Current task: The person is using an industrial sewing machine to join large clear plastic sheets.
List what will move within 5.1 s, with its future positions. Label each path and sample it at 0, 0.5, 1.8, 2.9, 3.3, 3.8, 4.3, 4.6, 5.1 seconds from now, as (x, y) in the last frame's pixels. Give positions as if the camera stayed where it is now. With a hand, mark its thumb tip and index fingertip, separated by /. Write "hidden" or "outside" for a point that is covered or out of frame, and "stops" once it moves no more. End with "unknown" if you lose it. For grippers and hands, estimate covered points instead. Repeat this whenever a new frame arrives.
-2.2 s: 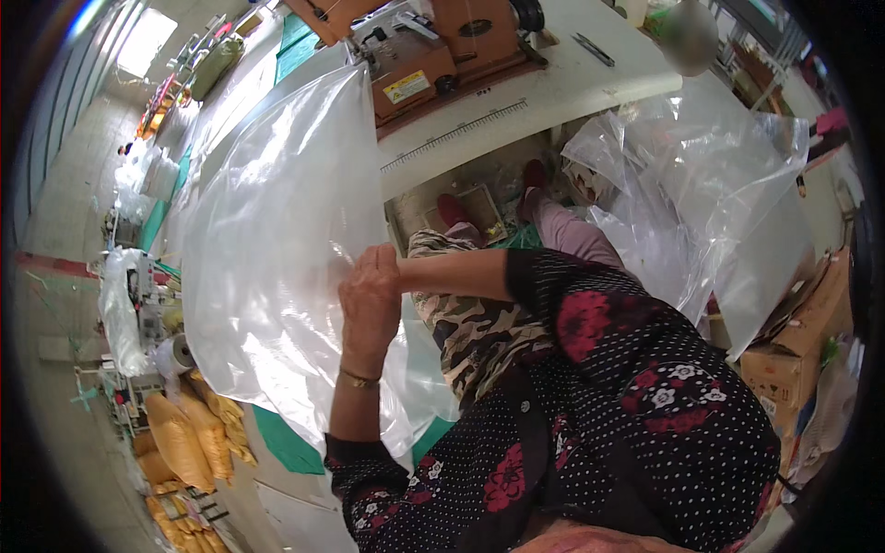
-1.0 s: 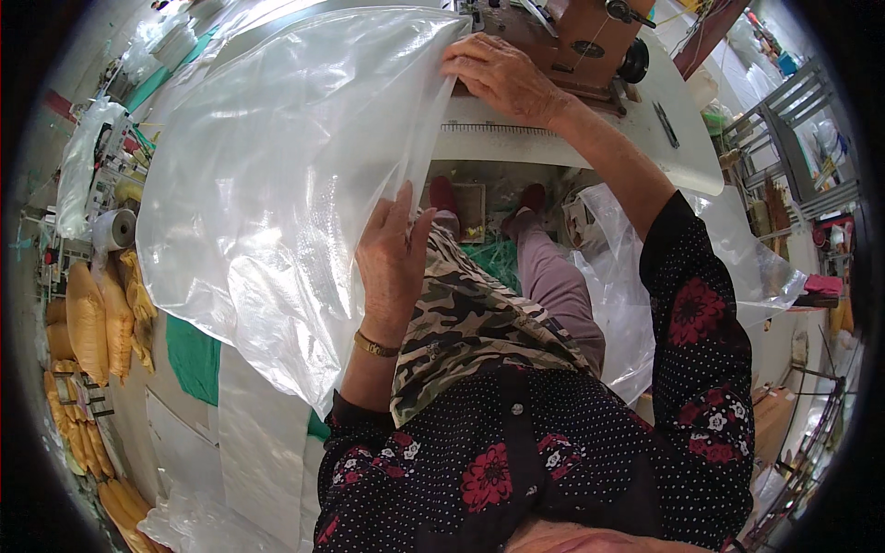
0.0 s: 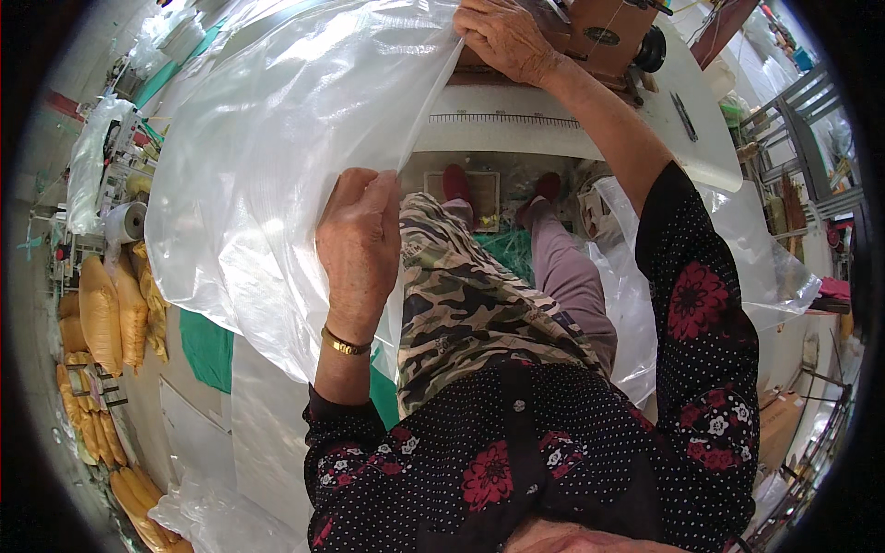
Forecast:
large clear plastic sheet: (288, 166) (292, 166) (306, 184) (306, 171) (301, 179) (304, 174) (304, 164) (318, 137) (313, 130)
left hand: (393, 189)/(393, 180) (385, 196)/(401, 150) (451, 195)/(455, 168) (448, 203)/(451, 170) (451, 201)/(454, 170) (460, 200)/(462, 167) (470, 189)/(476, 161) (464, 137)/(475, 116) (470, 63)/(469, 39)
right hand: (464, 31)/(466, 23) (459, 28)/(462, 25) (471, 31)/(484, 8) (480, 38)/(471, 12) outside outside (461, 82)/(474, 95) (465, 63)/(471, 81) (467, 56)/(468, 64)

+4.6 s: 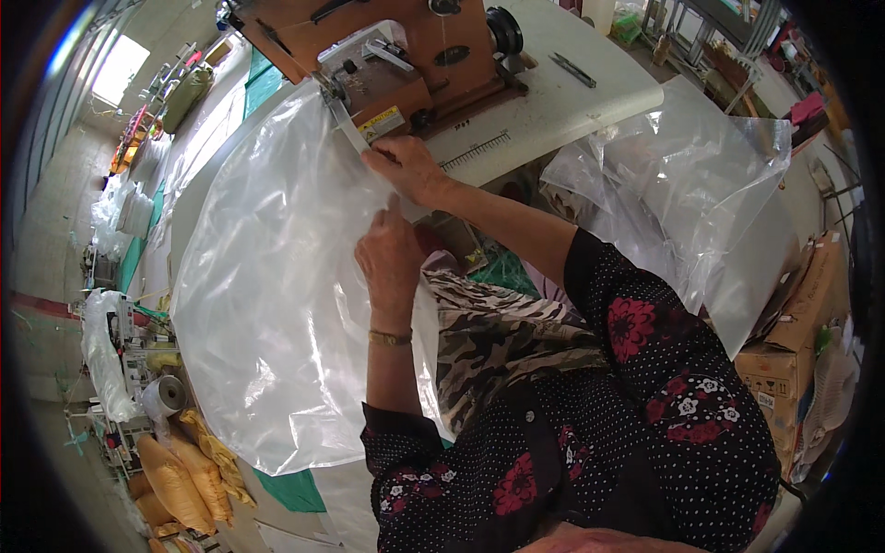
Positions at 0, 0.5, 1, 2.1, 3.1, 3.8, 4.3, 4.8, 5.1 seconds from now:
large clear plastic sheet: (283, 283) (276, 282) (301, 313) (308, 329) (319, 329) (274, 338) (306, 321) (309, 359) (318, 374)
left hand: (398, 221)/(397, 198) (367, 156)/(354, 135) (432, 333)/(395, 317) (429, 350)/(414, 342) (434, 362)/(432, 355) (376, 400)/(387, 379) (435, 360)/(433, 356) (430, 344)/(431, 342) (433, 348)/(431, 337)
right hand: (364, 158)/(379, 167) (361, 152)/(367, 155) (415, 252)/(417, 246) (459, 356)/(464, 367) (455, 398)/(448, 383) (298, 317)/(290, 281) (401, 374)/(388, 360) (428, 299)/(425, 286) (422, 298)/(412, 294)

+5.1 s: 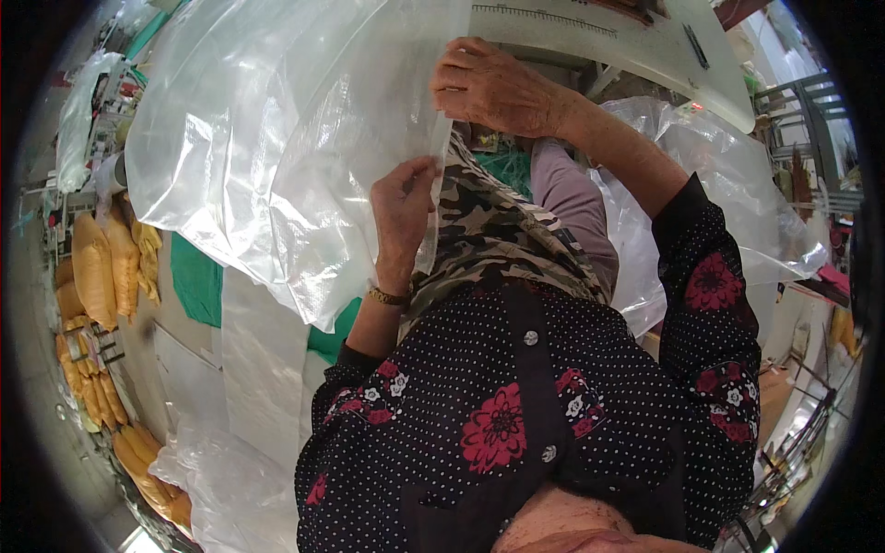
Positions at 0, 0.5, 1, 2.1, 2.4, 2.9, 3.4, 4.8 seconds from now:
large clear plastic sheet: (297, 138) (286, 139) (282, 153) (306, 53) (314, 42) (320, 23) (297, 32) (295, 44)
left hand: (430, 171)/(432, 161) (428, 157)/(422, 146) (400, 158)/(402, 136) (437, 159)/(451, 141) (440, 142)/(451, 127) (458, 32)/(464, 26) outside (434, 32)/(447, 33)
right hand: (454, 111)/(448, 101) (443, 126)/(443, 106) (445, 82)/(450, 56) outside outside outside outside (421, 145)/(441, 151)

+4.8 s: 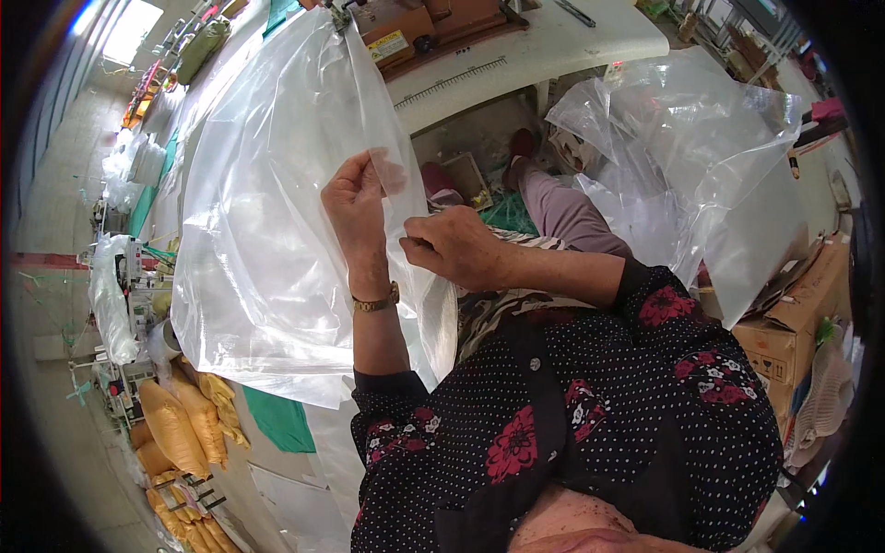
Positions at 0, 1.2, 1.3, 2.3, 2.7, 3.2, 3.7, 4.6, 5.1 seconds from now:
large clear plastic sheet: (283, 214) (264, 233) (273, 206) (290, 224) (287, 231) (288, 232) (281, 220) (281, 187) (267, 178)
left hand: (374, 158)/(384, 151) (379, 169)/(376, 173) (382, 169)/(380, 173) (396, 176)/(396, 182) (405, 180)/(392, 172) (390, 188)/(379, 169) (389, 181)/(379, 162) (404, 170)/(404, 153) (367, 81)/(368, 79)
right hand: (408, 248)/(426, 245) (351, 236)/(343, 223) (373, 235)/(363, 224) (405, 151)/(393, 154) (409, 156)/(402, 158) (393, 151)/(388, 147) (382, 151)/(375, 136) (368, 83)/(363, 68) (368, 64)/(352, 47)

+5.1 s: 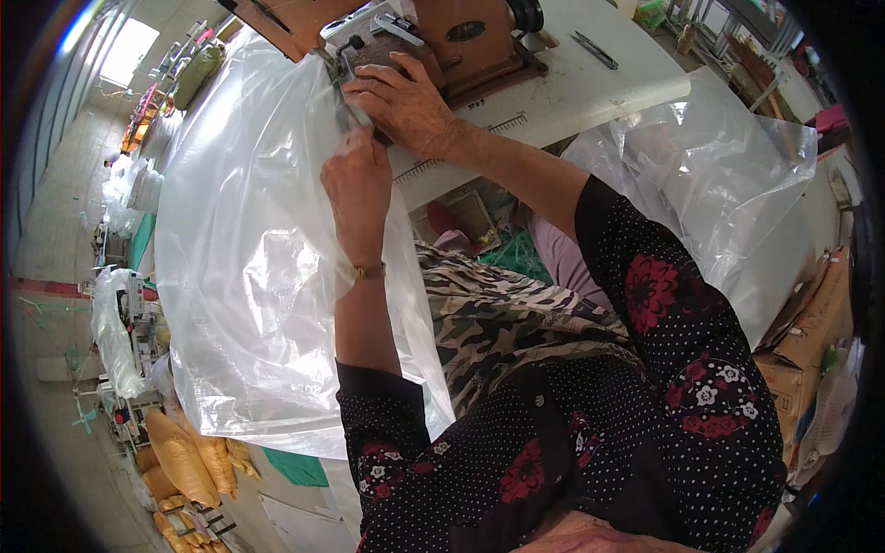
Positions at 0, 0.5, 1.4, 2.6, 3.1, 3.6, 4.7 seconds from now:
large clear plastic sheet: (270, 256) (272, 257) (260, 260) (282, 327) (264, 281) (258, 283) (265, 279)
metal thread snips: (595, 50) (595, 50) (595, 50) (596, 43) (583, 47) (548, 88) (612, 50)
left hand: (370, 142)/(371, 138) (388, 174)/(384, 152) (364, 146)/(355, 117) (328, 121)/(327, 101) (310, 122)/(314, 110) (296, 157)/(298, 153) (300, 161)/(301, 156)
right hand: (371, 119)/(351, 101) (375, 113)/(353, 101) (373, 119)/(350, 100) (588, 45)/(593, 33) (583, 49)/(590, 47) (563, 105)/(552, 87) (459, 90)/(459, 62)

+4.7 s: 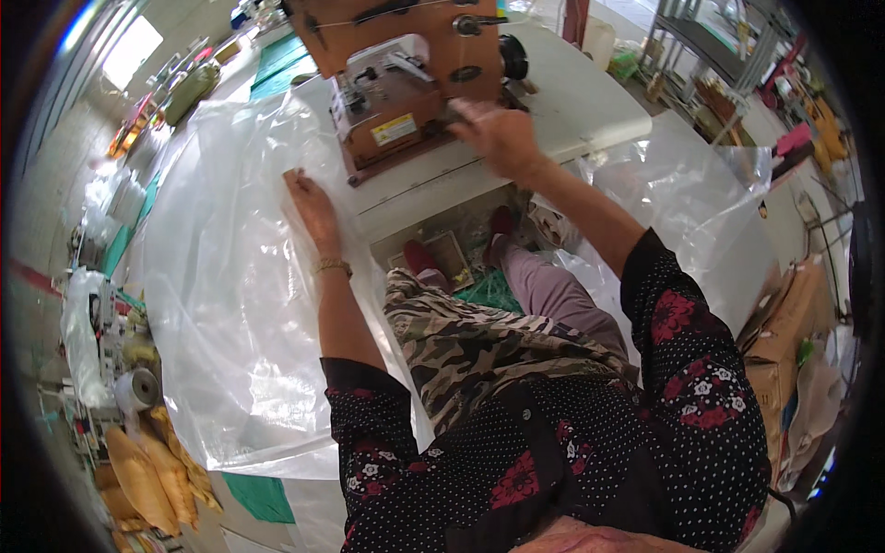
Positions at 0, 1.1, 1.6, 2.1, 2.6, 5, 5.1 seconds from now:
large clear plastic sheet: (256, 283) (306, 348) (336, 394) (322, 383) (265, 412) (290, 439) (312, 444)
left hand: (306, 173)/(306, 169) (407, 400)/(351, 406) (385, 433)/(343, 456) (354, 435)/(357, 428) (405, 468)/(400, 453) unknown
right hand: (461, 123)/(464, 99) (401, 296)/(387, 271) (426, 318)/(416, 286) (442, 290)/(437, 295) (323, 308)/(319, 293) (277, 318)/(304, 319) (255, 306)/(281, 294)

